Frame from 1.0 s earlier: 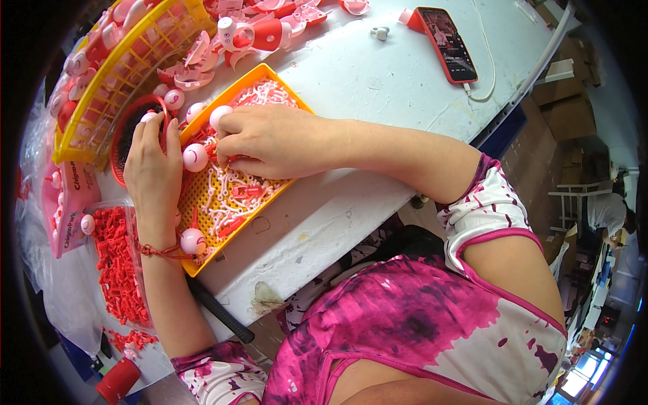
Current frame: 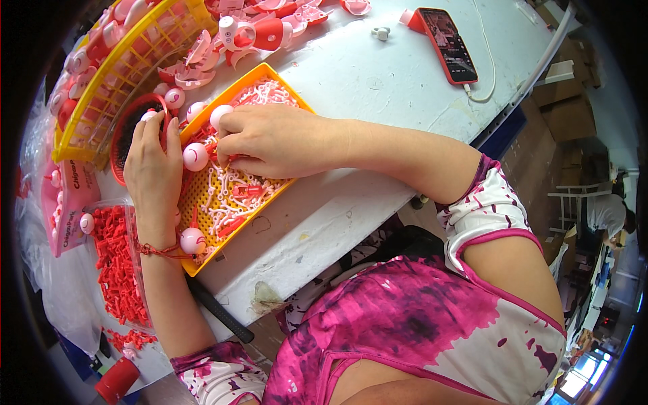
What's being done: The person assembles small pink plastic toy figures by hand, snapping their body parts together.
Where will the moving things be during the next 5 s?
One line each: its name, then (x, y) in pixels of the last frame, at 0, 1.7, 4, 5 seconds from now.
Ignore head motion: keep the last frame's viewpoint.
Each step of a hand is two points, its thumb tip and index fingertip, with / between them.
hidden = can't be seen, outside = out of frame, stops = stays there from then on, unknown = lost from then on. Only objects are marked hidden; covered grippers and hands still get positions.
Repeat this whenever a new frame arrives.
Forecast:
pink toy body shell: hidden hidden (275, 46) (248, 53)

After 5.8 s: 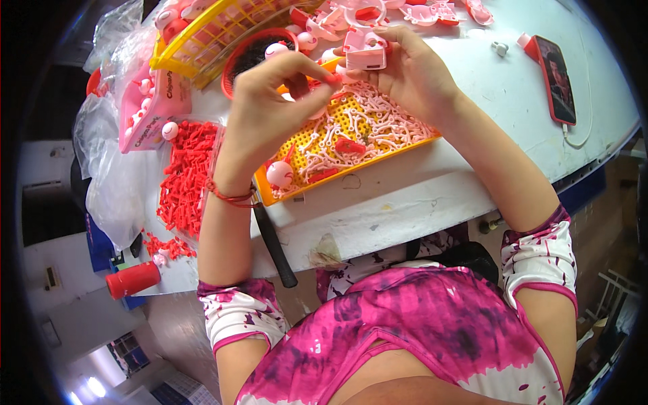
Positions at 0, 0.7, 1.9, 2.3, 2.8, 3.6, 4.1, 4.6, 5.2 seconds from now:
pink toy body shell: (364, 40) (342, 55) (335, 75) (335, 82) (377, 28) (335, 74) (332, 82) (332, 89) (332, 80)
pink toy head with red stem: (312, 104) (312, 104) (312, 104) (312, 104) (312, 104) (277, 49) (291, 46) (307, 59) (322, 42)
small red plastic insert: (333, 79) (275, 47) (339, 77) (341, 79) (375, 18) (336, 77) (334, 84) (333, 91) (328, 80)
left hand: (329, 86)/(326, 80) (294, 43)/(291, 22) (328, 82)/(324, 72) (327, 89)/(329, 76) (291, 80)/(293, 67) (281, 56)/(268, 11) (285, 66)/(281, 25) (308, 76)/(311, 37) (302, 55)/(315, 27)
right hand: (378, 23)/(351, 31) (359, 38)/(330, 53) (351, 52)/(319, 64) (352, 55)/(320, 69) (393, 4)/(351, 2) (364, 46)/(320, 58) (352, 52)/(311, 74) (350, 58)/(311, 78) (344, 47)/(306, 69)

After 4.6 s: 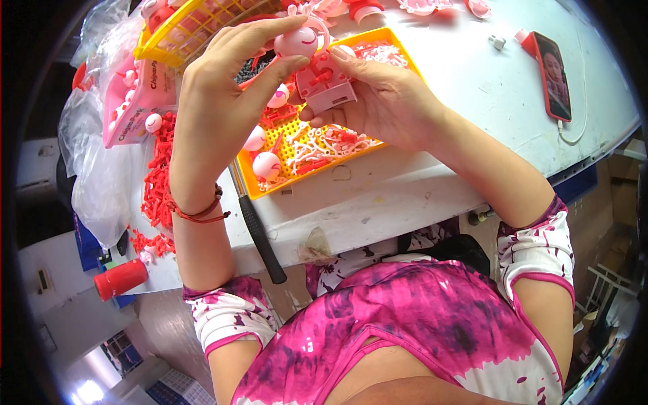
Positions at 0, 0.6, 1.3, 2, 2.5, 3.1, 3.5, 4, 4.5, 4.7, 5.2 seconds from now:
pink toy body shell: (323, 75) (324, 65) (323, 58) (324, 61) (329, 50) (360, 17) (359, 20) (354, 26) (349, 32) (338, 43) (332, 51)
pink toy head with red stem: (298, 43) (320, 24) (320, 27) (321, 29) (329, 20) outside outside outside (354, 4) (340, 13) (331, 21)
small red plastic insert: (324, 77) (319, 65) (329, 61) (329, 62) (331, 53) (360, 20) (361, 23) (355, 28) (351, 35) (338, 47) (332, 54)
thin pink toy limb: hidden hidden hidden hidden hidden hidden (369, 105) (347, 98) (348, 84) (309, 53) (294, 31)
left hand: (298, 61)/(303, 20) (293, 39)/(308, 10) (311, 67)/(311, 51) (314, 69)/(316, 55) (314, 51)/(311, 44) (367, 125)/(369, 105) (361, 114)/(361, 103) (344, 106)/(355, 94) (342, 92)/(349, 74) (309, 62)/(308, 52) (280, 40)/(290, 30)
right hand: (344, 43)/(301, 63) (337, 32)/(296, 54) (341, 32)/(299, 44) (345, 31)/(301, 45) (354, 23)/(308, 32) outside/(336, 1) outside/(340, 6) (381, 4)/(333, 13) (376, 7)/(328, 11) (361, 16)/(313, 18) (353, 23)/(306, 31)

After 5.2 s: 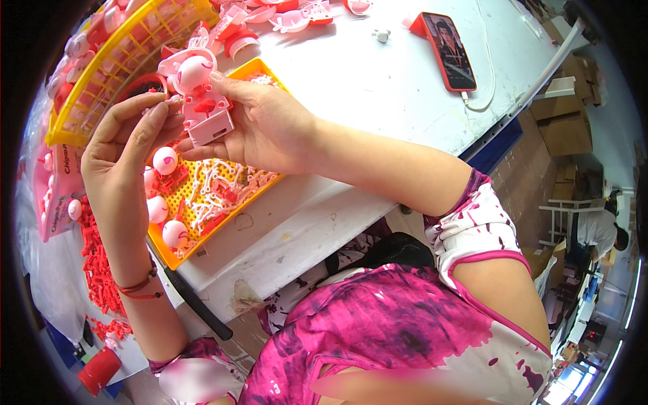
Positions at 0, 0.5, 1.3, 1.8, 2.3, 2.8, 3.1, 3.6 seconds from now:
pink toy body shell: (204, 103) (205, 101) (206, 103) (200, 107) (213, 81) (220, 72) (222, 71) hidden
pink toy head with red stem: (194, 74) (196, 72) (195, 72) (190, 73) (210, 49) (220, 40) (221, 40) hidden
small red plastic insert: (205, 106) (206, 104) (207, 105) (201, 110) (214, 83) (220, 74) (222, 73) hidden
thin pink toy limb: (162, 96) (164, 85) (180, 103) (178, 104) (184, 83) (192, 71) (194, 70) hidden
left hand: (151, 111)/(160, 95) (132, 109)/(150, 83) (163, 109)/(172, 100) (162, 116)/(168, 107) (141, 104)/(146, 105) (248, 169)/(245, 154) (256, 172)/(248, 154) (255, 173)/(252, 162)
right hand: (217, 68)/(177, 89) (220, 70)/(182, 94) (221, 62)/(182, 90) (217, 69)/(174, 91) (236, 47)/(190, 67) (240, 41)/(198, 54) (246, 37)/(199, 59) unknown

